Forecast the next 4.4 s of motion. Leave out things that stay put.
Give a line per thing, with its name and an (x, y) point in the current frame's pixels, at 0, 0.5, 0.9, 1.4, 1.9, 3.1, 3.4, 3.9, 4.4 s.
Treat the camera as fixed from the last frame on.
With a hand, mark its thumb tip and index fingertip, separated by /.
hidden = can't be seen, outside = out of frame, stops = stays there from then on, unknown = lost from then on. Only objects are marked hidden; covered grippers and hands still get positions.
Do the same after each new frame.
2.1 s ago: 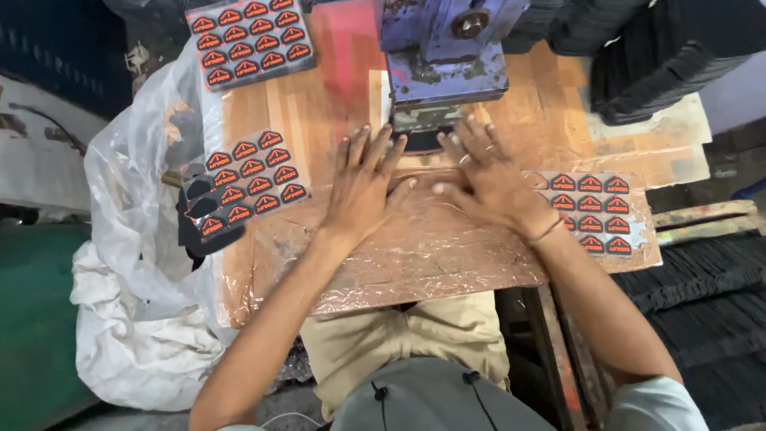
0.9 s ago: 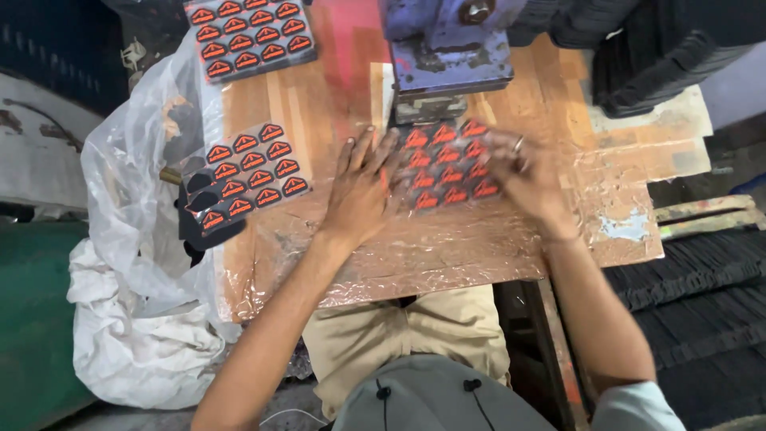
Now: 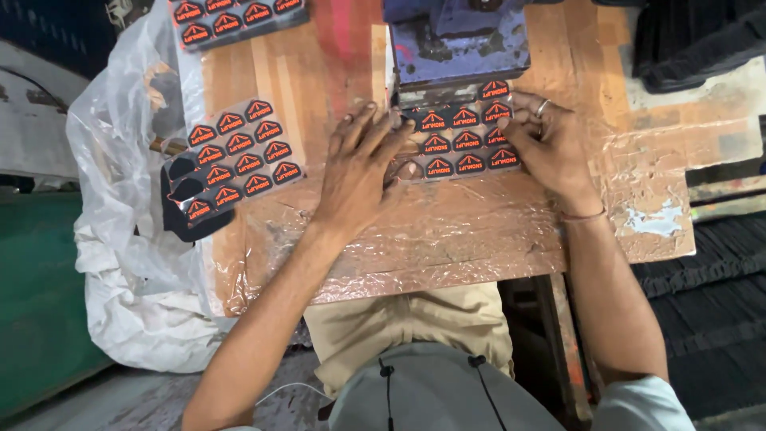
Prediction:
clear sheet of orange and black logo patches: (461, 138) (463, 153) (463, 153) (463, 153) (463, 153) (448, 146) (350, 229) (312, 224) (296, 240)
clear sheet of orange and black logo patches: (232, 160) (232, 160) (247, 207) (368, 313) (619, 205) (586, 186) (584, 186) (578, 187) (575, 185)
black fabric piece: (191, 201) (193, 223) (194, 243) (379, 209) (194, 215) hidden hidden hidden hidden
black fabric piece: (431, 120) (434, 131) (434, 131) (434, 131) (434, 131) (412, 113) (311, 178) (263, 182) (253, 190)
left hand: (409, 172)/(409, 122) (274, 176)/(198, 134) (227, 257)/(194, 240) (386, 220)/(370, 183) (207, 234)/(184, 205) (415, 121)/(407, 91) (324, 206)/(310, 168) (279, 201)/(248, 170) (309, 314)/(275, 178)
right hand: (500, 126)/(496, 99) (530, 188)/(535, 159) (518, 223)/(531, 191) (448, 238)/(448, 206) (623, 221)/(642, 197) (624, 191)/(650, 171) (621, 192)/(651, 172) (615, 191)/(642, 170) (613, 191)/(639, 172)

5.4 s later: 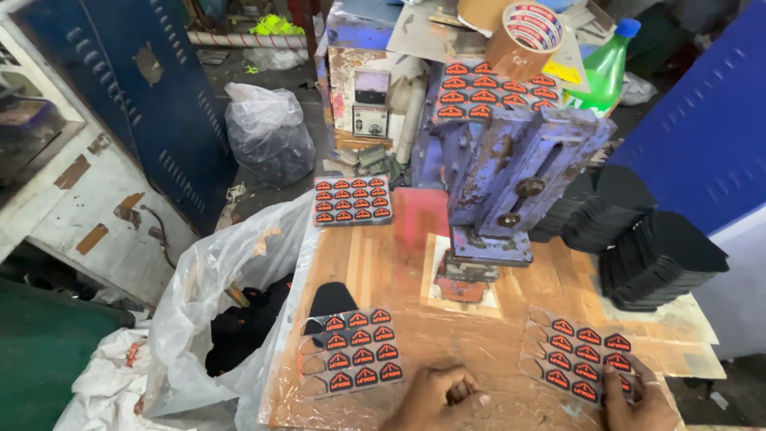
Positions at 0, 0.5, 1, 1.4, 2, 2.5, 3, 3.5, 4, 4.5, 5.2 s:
clear sheet of orange and black logo patches: (352, 352) (352, 352) (352, 352) (352, 352) (352, 352) (352, 352) (332, 334) (319, 331) stops
clear sheet of orange and black logo patches: (577, 357) (575, 354) (611, 379) stops
black fabric piece: (332, 311) (332, 311) (332, 311) (332, 311) (332, 311) (332, 311) (310, 291) stops
black fabric piece: hidden hidden hidden hidden hidden hidden (477, 339) (462, 285) stops
tall stack of black fabric pieces: (658, 260) (658, 260) (658, 260) (658, 260) (635, 263) (623, 260) stops
left hand: (485, 398)/(472, 395) (485, 401)/(473, 396) (475, 396)/(470, 378) (595, 297)/(566, 271) (595, 262)/(585, 258) (443, 347)/(427, 309) (348, 335)/(331, 296) (454, 318)/(446, 275) (453, 317)/(448, 278) (452, 323)/(444, 284) (453, 325)/(446, 289)
right hand: (608, 368)/(627, 361) (609, 366)/(627, 358) (698, 392)/(719, 381) (735, 294)/(688, 281) (678, 296)/(640, 298) (660, 281)/(671, 262) (502, 416)/(511, 380) (473, 332)/(477, 292) (475, 327)/(483, 285) (474, 335)/(477, 299) (471, 368)/(467, 356)

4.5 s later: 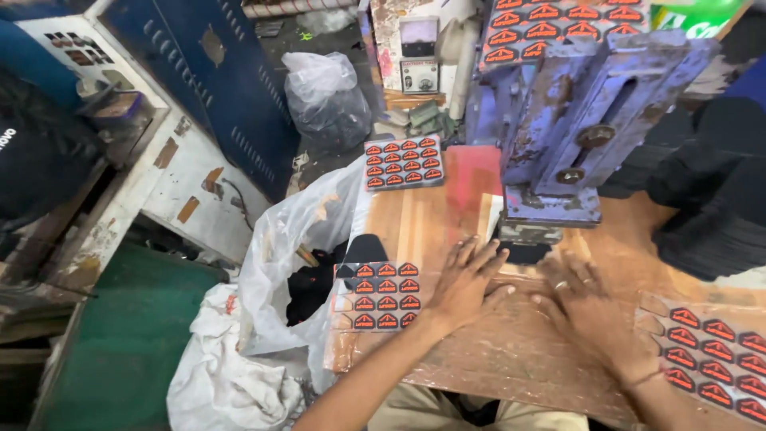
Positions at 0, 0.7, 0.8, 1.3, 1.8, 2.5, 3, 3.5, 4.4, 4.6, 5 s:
clear sheet of orange and black logo patches: (377, 296) (377, 296) (377, 296) (377, 296) (377, 296) (377, 296) (377, 296) (380, 296) outside (541, 403) (613, 345)
clear sheet of orange and black logo patches: (706, 357) (706, 357) (706, 357) (706, 357) (649, 325) (549, 268) stops
black fabric piece: (364, 257) (364, 257) (364, 257) (364, 257) (364, 257) (364, 257) (364, 257) (360, 257) (479, 299) (465, 295) (319, 259)
left hand: (511, 291)/(503, 251) (513, 294)/(505, 256) (513, 294)/(505, 256) (509, 294)/(503, 258) (507, 293)/(504, 254) (506, 281)/(506, 247) (507, 286)/(505, 249) (374, 277)/(347, 251) (488, 286)/(486, 277) (468, 292)/(465, 265) (315, 271)/(291, 262)
right hand: (536, 305)/(540, 267) (532, 338)/(528, 325) (533, 337)/(530, 325) (697, 365)/outside (686, 347)/(702, 341) (571, 273)/(588, 243) (571, 275)/(587, 244) (613, 332)/(620, 306) outside (601, 379)/(602, 380) (664, 319)/(675, 303)

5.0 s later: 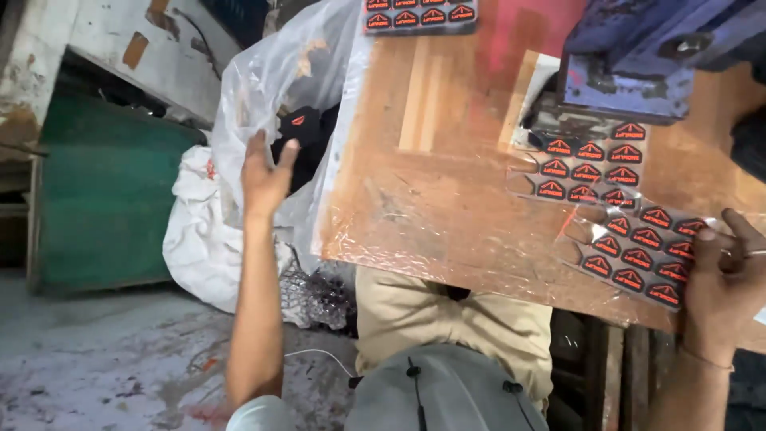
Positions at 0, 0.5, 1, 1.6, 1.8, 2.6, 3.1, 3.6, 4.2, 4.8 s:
clear sheet of orange and black logo patches: (634, 254) (715, 268) (715, 268) (715, 268) (715, 268) (715, 268) (743, 296) (691, 247) (581, 146) (587, 151)
clear sheet of orange and black logo patches: (579, 165) (575, 161) (452, 190) (369, 170) stops
black fabric piece: (551, 141) (544, 129) (427, 134) (356, 120) stops
left hand: (294, 143)/(263, 129) (555, 128)/(546, 57) (437, 168)/(425, 126) (508, 162)/(507, 103) (531, 171)/(538, 118) (529, 165)/(535, 128) (526, 175)/(538, 135) stops
right hand: (707, 232)/(727, 215) outside outside (545, 207)/(575, 153) (560, 195)/(587, 139) (568, 185)/(587, 143) (743, 294)/outside (732, 247)/(742, 235) (614, 162)/(640, 127) (628, 160)/(652, 126)

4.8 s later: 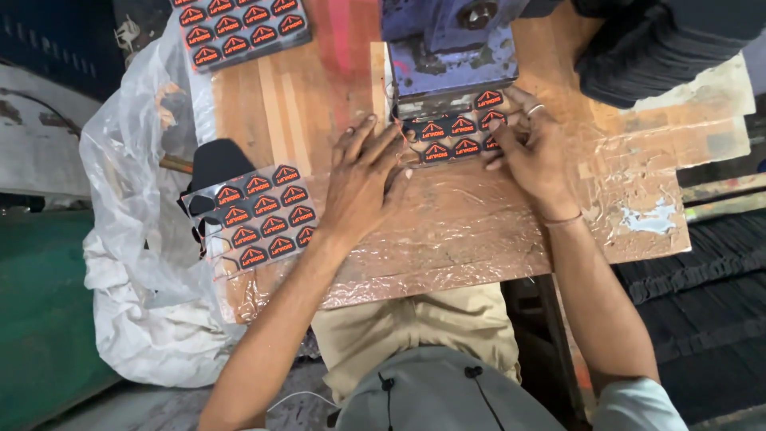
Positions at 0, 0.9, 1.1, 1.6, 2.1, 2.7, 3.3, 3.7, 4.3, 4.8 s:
clear sheet of orange and black logo patches: (455, 132) (464, 138) (464, 138) (464, 138) (464, 138) (454, 133) (306, 214) (230, 222) stops
clear sheet of orange and black logo patches: (255, 218) (241, 261) (341, 280) (364, 347) (567, 214) (590, 209) (590, 209) (590, 209) (590, 209) (679, 231)
black fabric piece: (221, 169) (181, 223) (289, 244) (386, 202) (137, 214) hidden hidden hidden hidden hidden
black fabric piece: (429, 129) (431, 136) (431, 136) (431, 136) (431, 136) (419, 126) (267, 185) (203, 187) stops
black fabric piece: hidden hidden hidden hidden hidden hidden (724, 11) (429, 145) (424, 121) (422, 128)
left hand: (406, 173)/(403, 135) (206, 242)/(186, 226) (309, 267)/(288, 234) (396, 195)/(391, 188) (137, 230)/(109, 230) (405, 123)/(364, 52) (287, 218)/(272, 198) (335, 184)/(288, 123) (413, 173)/(401, 124) (406, 177)/(394, 131)
right hand: (496, 127)/(506, 88) (534, 230)/(535, 205) (468, 271)/(480, 217) (409, 366)/(404, 353) (612, 186)/(629, 165) (645, 171)/(690, 142) (741, 94)/(746, 74) (440, 240)/(449, 179) (443, 167)/(445, 125) (694, 231)/(704, 226)

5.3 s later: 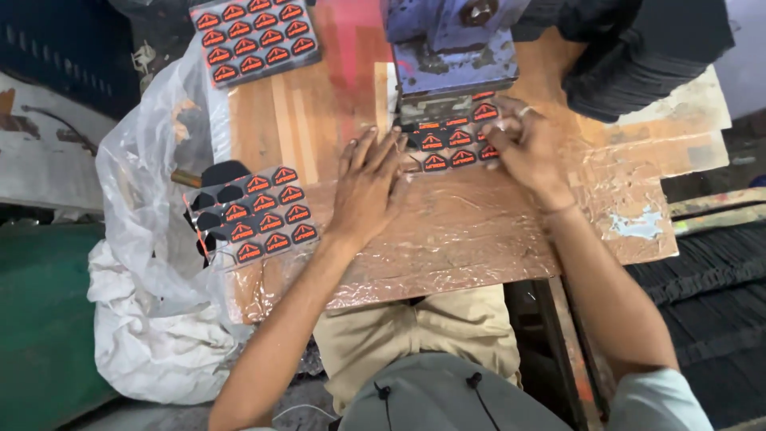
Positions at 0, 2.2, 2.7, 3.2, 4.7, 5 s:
clear sheet of orange and black logo patches: (254, 218) (439, 255) (513, 231) (577, 210) (632, 235) (632, 235)
clear sheet of orange and black logo patches: (452, 138) (465, 176) stops
black fabric piece: (224, 189) (397, 192) (403, 194) (203, 233) hidden hidden
black fabric piece: (429, 135) (446, 149) stops
left hand: (406, 181)/(403, 136) (411, 227)/(380, 177) (415, 223)/(392, 177) (223, 234)/(171, 222) (400, 209)/(369, 155) (449, 209)/(437, 163)

